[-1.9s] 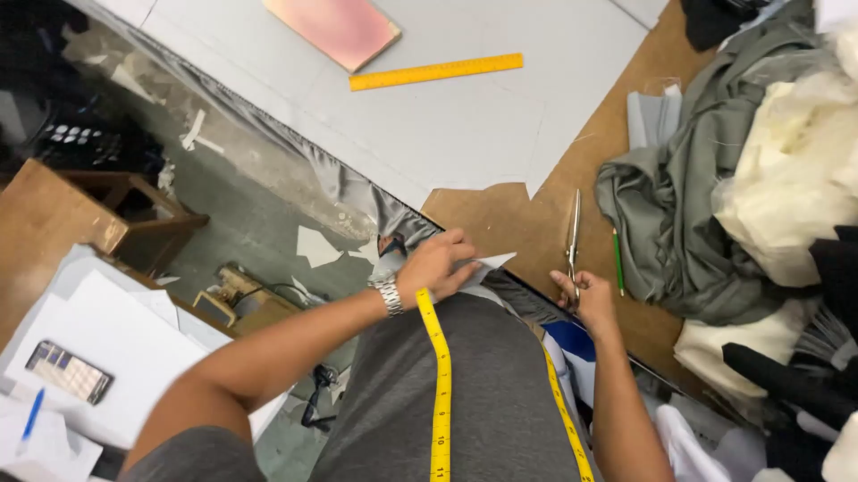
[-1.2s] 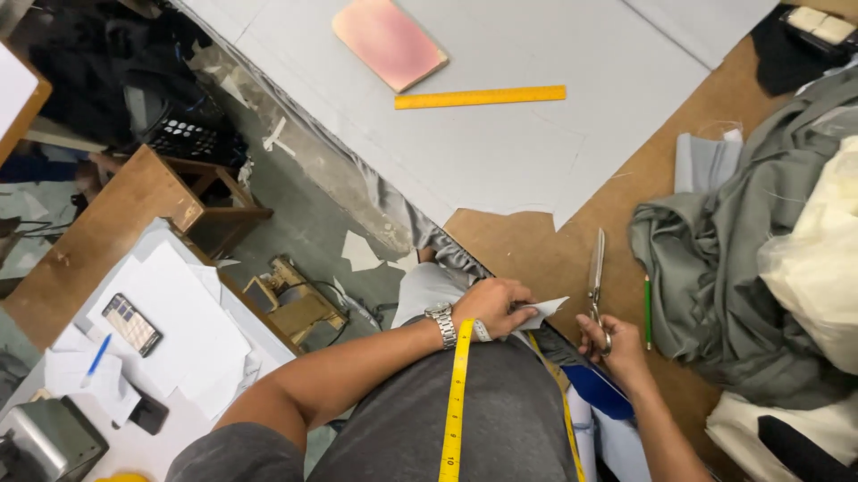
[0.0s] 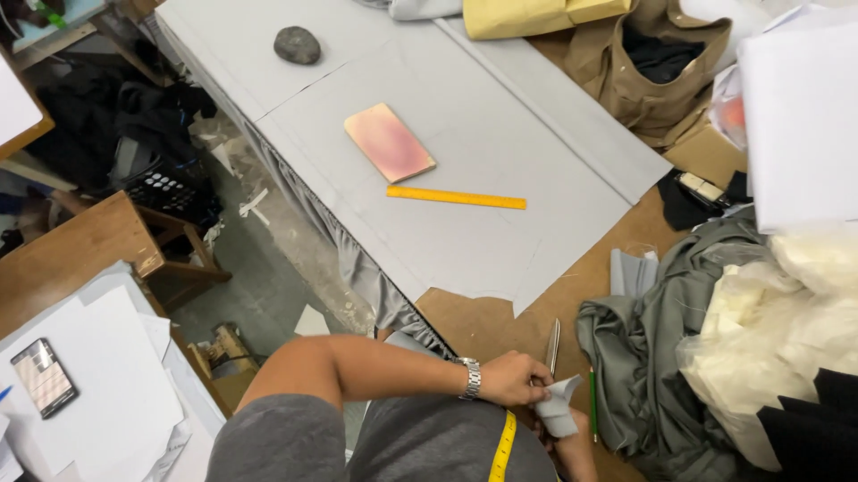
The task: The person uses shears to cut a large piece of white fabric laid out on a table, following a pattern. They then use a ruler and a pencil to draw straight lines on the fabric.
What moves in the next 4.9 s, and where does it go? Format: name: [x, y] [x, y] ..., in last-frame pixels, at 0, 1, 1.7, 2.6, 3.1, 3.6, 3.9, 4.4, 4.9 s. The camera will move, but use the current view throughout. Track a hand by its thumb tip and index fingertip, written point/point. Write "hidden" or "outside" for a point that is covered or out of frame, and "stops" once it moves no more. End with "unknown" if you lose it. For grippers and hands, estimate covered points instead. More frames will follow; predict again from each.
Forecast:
metal tailor shears: [552, 359] [546, 384] stops
small white fabric scrap: [559, 404] [525, 353] [525, 361] [531, 355] stops
left hand: [548, 395]/[551, 393] [520, 345]/[523, 338] [533, 361]/[533, 360] [532, 380]/[535, 372] [525, 382]/[527, 371] stops
right hand: [544, 400]/[538, 421] [529, 400]/[534, 421] stops

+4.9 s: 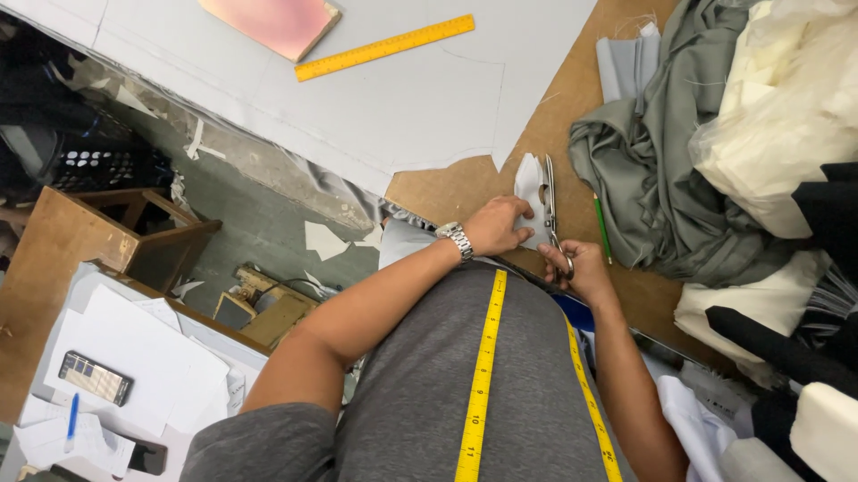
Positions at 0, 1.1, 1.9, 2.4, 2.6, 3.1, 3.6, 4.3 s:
metal tailor shears: [551, 221] [551, 220] [567, 219] [506, 223] [490, 228] [490, 215] [491, 215] [495, 209]
small white fabric scrap: [530, 195] [529, 194] [547, 173] stops
left hand: [532, 231]/[532, 217] [529, 232]/[530, 218] [538, 226]/[549, 210] [466, 149]/[473, 133] [469, 150]/[475, 137] stops
right hand: [538, 245]/[548, 263] [538, 243]/[548, 261] [543, 245]/[548, 259] [500, 253]/[498, 271] [478, 259]/[483, 265] [466, 245]/[480, 254] [465, 244]/[481, 254] [469, 235]/[490, 252]

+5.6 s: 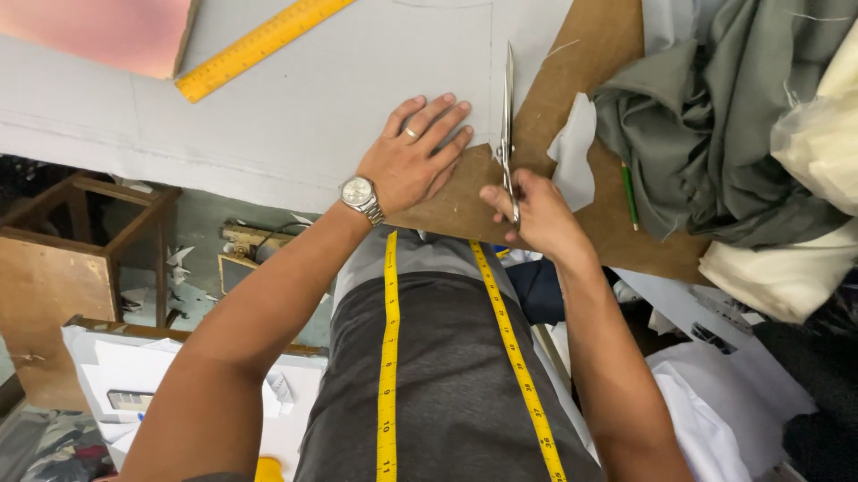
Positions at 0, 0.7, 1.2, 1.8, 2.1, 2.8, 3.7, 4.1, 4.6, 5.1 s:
metal tailor shears: [505, 145] [506, 98] [557, 91] outside outside outside outside outside outside [562, 2]
yellow-orange ruler: [272, 40] [272, 40] [272, 40] [272, 40] [282, 44] [268, 0] [254, 27] [253, 36] [247, 31] [232, 41]
left hand: [463, 152]/[471, 132] [461, 153]/[473, 130] [426, 69]/[417, 16] [505, 119]/[482, 71] [508, 79]/[495, 46] [496, 64]/[490, 41] [497, 69]/[492, 45] stops
right hand: [480, 188]/[500, 204] [478, 139]/[493, 164] [559, 146]/[565, 163] outside outside outside [656, 49]/outside [663, 42]/outside [619, 55]/outside [593, 63]/[644, 5]

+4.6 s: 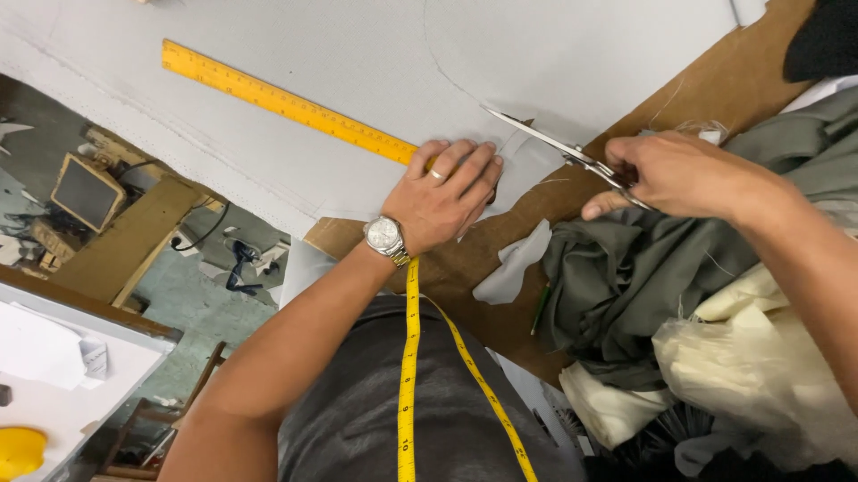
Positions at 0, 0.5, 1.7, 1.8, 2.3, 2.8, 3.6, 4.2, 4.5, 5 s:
metal tailor shears: [576, 157] [563, 153] [486, 170] [478, 171] [452, 164] [419, 153] [393, 116] [386, 104] [359, 123] [384, 85]
yellow-orange ruler: [303, 111] [274, 107] [342, 77] stops
left hand: [494, 181]/[500, 161] [495, 185]/[501, 160] [370, 124]/[384, 83] [370, 124]/[386, 85] [365, 127]/[386, 85] [363, 128]/[386, 87] [355, 125]/[374, 87] [353, 124]/[362, 88] [351, 115]/[360, 89] [346, 102]/[347, 89]
right hand: [584, 220]/[626, 190] [565, 218]/[616, 192] [468, 230]/[516, 233] [461, 231]/[506, 232] [421, 219]/[464, 235] [373, 194]/[423, 223] [335, 148]/[366, 188] [326, 130]/[345, 176] [330, 152]/[299, 177] [329, 86]/[317, 131]

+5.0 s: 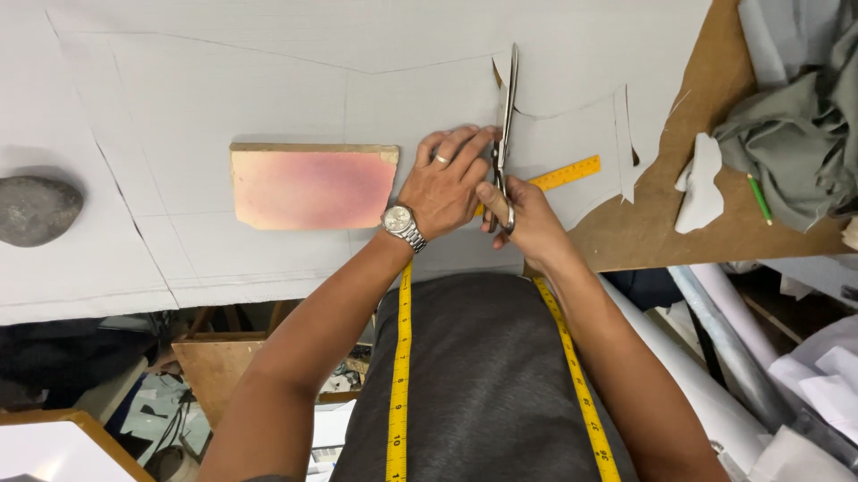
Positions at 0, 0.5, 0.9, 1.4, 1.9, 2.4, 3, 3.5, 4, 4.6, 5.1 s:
metal tailor shears: [503, 147] [512, 138] [571, 99] [602, 39] outside [569, 10] [533, 19] [503, 35] [476, 59] [446, 67] [407, 62]
left hand: [488, 175]/[483, 167] [482, 167]/[483, 166] [515, 111]/[507, 71] [507, 101]/[498, 70] [507, 104]/[499, 72] [509, 108]/[499, 73] [504, 104]/[499, 70] [501, 107]/[499, 71] [507, 130]/[506, 106] [364, 147]/[336, 115] [361, 147]/[332, 115]
right hand: [478, 177]/[483, 203] [491, 163]/[494, 192] [584, 138]/[605, 156] [640, 83]/[664, 69] [662, 39]/outside [616, 57]/outside [579, 67]/[610, 15] [544, 85]/[580, 32] [507, 113]/[543, 72] [475, 123]/[520, 83] [433, 121]/[476, 85]

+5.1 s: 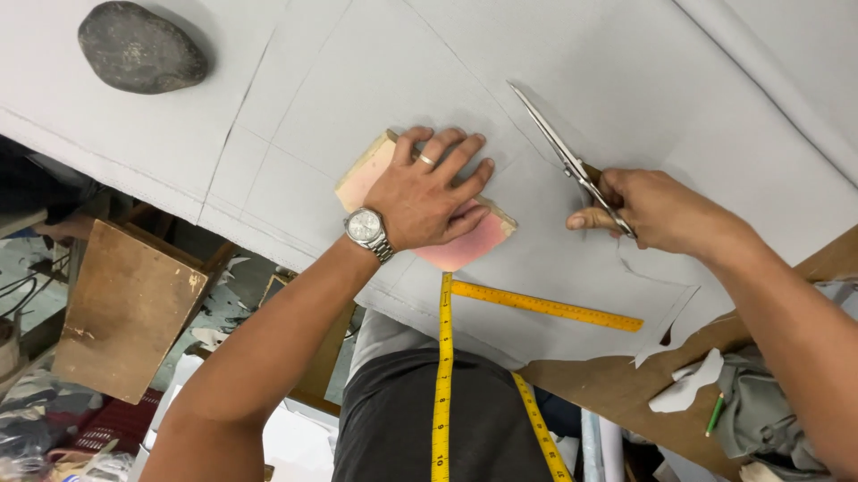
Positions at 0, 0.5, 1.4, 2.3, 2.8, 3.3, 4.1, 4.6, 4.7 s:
metal tailor shears: [574, 166] [549, 133] [505, 74] [463, 19] [446, 6] [547, 232] [533, 240] stops
large white fabric sheet: [489, 80] [489, 80] [489, 80] [489, 80] [489, 80] [489, 80] outside [636, 13] [636, 13]
left hand: [490, 204]/[487, 164] [492, 205]/[489, 164] [460, 133]/[448, 91] [414, 79]/[396, 38] [413, 80]/[396, 42] [404, 69]/[393, 23] outside outside [437, 115]/[449, 68]
right hand: [564, 225]/[614, 222] [545, 197]/[599, 186] [522, 142]/[562, 137] [493, 91]/[541, 81] [477, 76]/[519, 71] [536, 269]/[592, 268] [709, 155]/[805, 125] [641, 264]/[662, 250] [617, 305]/[629, 302]

